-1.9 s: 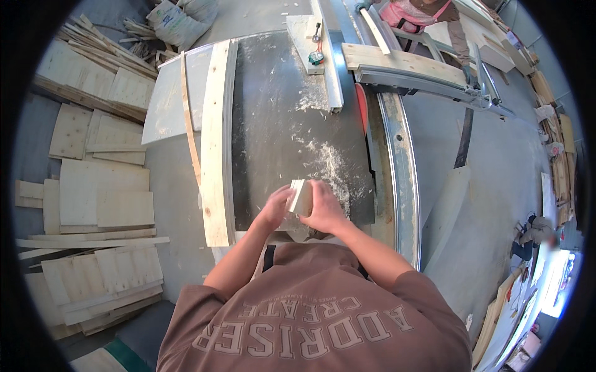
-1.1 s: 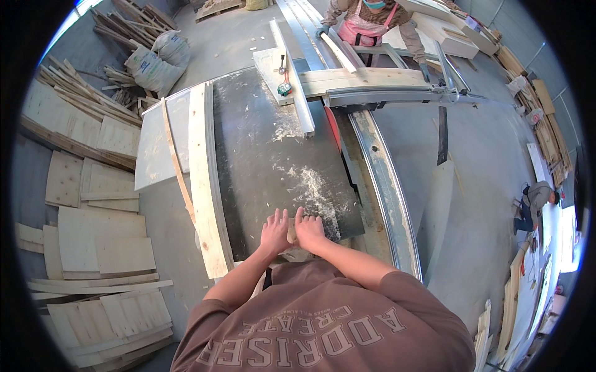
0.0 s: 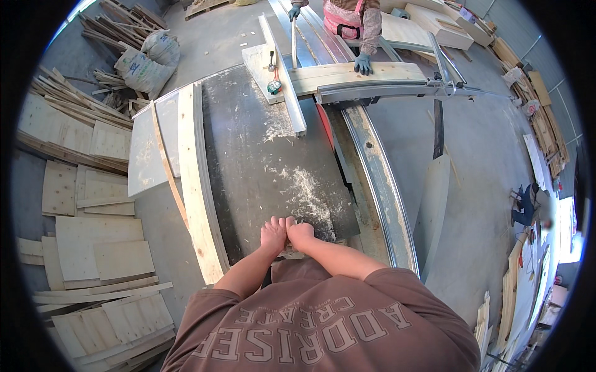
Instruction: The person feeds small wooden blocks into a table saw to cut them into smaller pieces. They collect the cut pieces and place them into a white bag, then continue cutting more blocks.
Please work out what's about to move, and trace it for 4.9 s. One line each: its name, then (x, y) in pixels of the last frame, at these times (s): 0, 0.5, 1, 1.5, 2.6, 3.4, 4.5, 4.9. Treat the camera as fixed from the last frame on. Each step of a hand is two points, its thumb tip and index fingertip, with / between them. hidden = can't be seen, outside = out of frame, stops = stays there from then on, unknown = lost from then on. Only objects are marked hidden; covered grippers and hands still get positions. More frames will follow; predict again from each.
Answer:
square wooden block: hidden hidden hidden hidden (331, 173) (326, 156) (284, 230) (284, 228)
left hand: (282, 240)/(279, 224) (283, 242)/(279, 224) (282, 242)/(279, 223) (282, 238)/(278, 223) (290, 242)/(269, 217) (280, 248)/(257, 229) (284, 234)/(276, 228) (288, 237)/(283, 232)
right hand: (294, 247)/(295, 219) (294, 242)/(294, 218) (292, 236)/(292, 218) (292, 236)/(292, 218) (323, 186)/(346, 171) (320, 169)/(339, 157) (288, 223)/(296, 218) (288, 227)/(289, 231)

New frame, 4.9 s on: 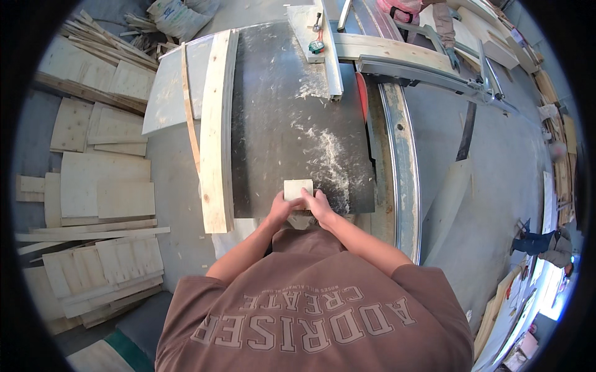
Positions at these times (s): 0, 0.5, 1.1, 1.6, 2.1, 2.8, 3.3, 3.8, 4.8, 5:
square wooden block: (298, 191) (289, 189) (279, 186) (280, 187) (281, 186) (282, 186) (284, 187) (285, 186) (288, 192) (288, 192)
square wooden block: hidden hidden hidden hidden hidden hidden hidden hidden (365, 157) (354, 134)
left hand: (300, 200)/(295, 194) (292, 200)/(292, 194) (268, 192)/(274, 191) (274, 202)/(266, 170) (272, 204)/(276, 179) (279, 198)/(276, 196) (283, 198)/(280, 194) (285, 197)/(280, 194) (285, 201)/(280, 195) (284, 202)/(280, 194)
right hand: (302, 190)/(302, 195) (287, 187)/(302, 196) (275, 182)/(289, 190) (277, 201)/(291, 167) (285, 200)/(282, 175) (276, 197)/(290, 189) (285, 195)/(297, 189) (286, 196)/(298, 189) (355, 170)/(380, 155) (348, 151)/(371, 133)

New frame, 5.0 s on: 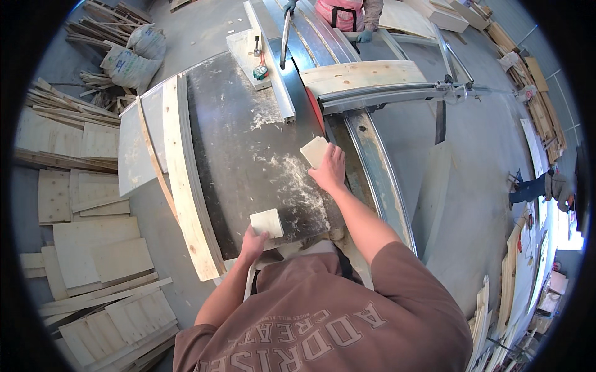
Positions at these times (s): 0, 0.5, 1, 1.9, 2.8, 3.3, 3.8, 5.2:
square wooden block: (317, 152) (316, 152) (266, 225) (262, 219) stops
left hand: (266, 232)/(261, 225) (268, 234)/(261, 223) (256, 217)/(260, 215) stops
right hand: (315, 169)/(332, 147) (313, 169)/(327, 145) (282, 235)/(265, 207) (262, 210)/(273, 210) stops

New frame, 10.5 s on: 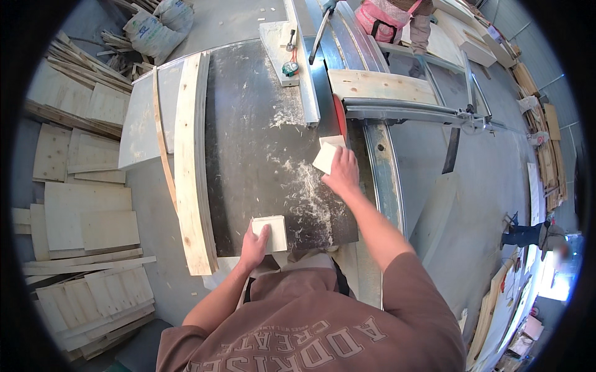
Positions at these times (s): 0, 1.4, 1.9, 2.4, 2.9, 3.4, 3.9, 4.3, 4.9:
square wooden block: (328, 158) (262, 233) (271, 235) (267, 235) (237, 223) (234, 220) (229, 220) stops
left hand: (267, 226)/(262, 222) (250, 224)/(260, 216) (244, 219)/(262, 215) (251, 219)/(270, 216) (220, 209)/(238, 207) (210, 209)/(225, 205) (225, 211)/(212, 194) (248, 212)/(237, 193) (244, 218)/(235, 203)
right hand: (329, 173)/(341, 149) (275, 244)/(252, 215) (294, 203)/(278, 215) (284, 208)/(263, 220) (256, 195)/(237, 207) (260, 193)/(245, 203) (309, 207)/(317, 206) (310, 211)/(317, 214) (310, 222)/(320, 231)

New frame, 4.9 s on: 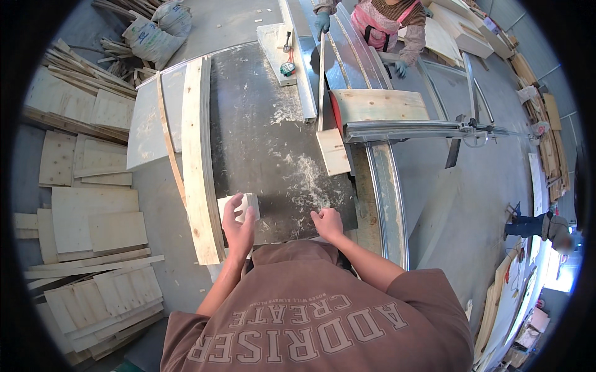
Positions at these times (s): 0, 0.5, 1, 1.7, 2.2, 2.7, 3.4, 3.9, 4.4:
square wooden block: (336, 163) (337, 165) (285, 201) (283, 200) hidden hidden hidden hidden hidden
square wooden block: (330, 140) (330, 140) (330, 140) (317, 154) (280, 204) (281, 206) (282, 208) (278, 211) hidden
left hand: (250, 209)/(242, 196) (248, 217)/(240, 203) (244, 217)/(235, 203) (232, 224)/(222, 212) (239, 215)/(228, 202) (281, 228)/(275, 215) (285, 218)/(278, 208) (285, 223)/(273, 202) (286, 218)/(281, 201)
right hand: (312, 212)/(321, 221) (327, 176)/(348, 167) (295, 215)/(288, 190) (322, 161)/(313, 142) (289, 212)/(280, 190) (286, 213)/(297, 186) (294, 217)/(296, 193) (298, 217)/(290, 192) (292, 211)/(289, 200)

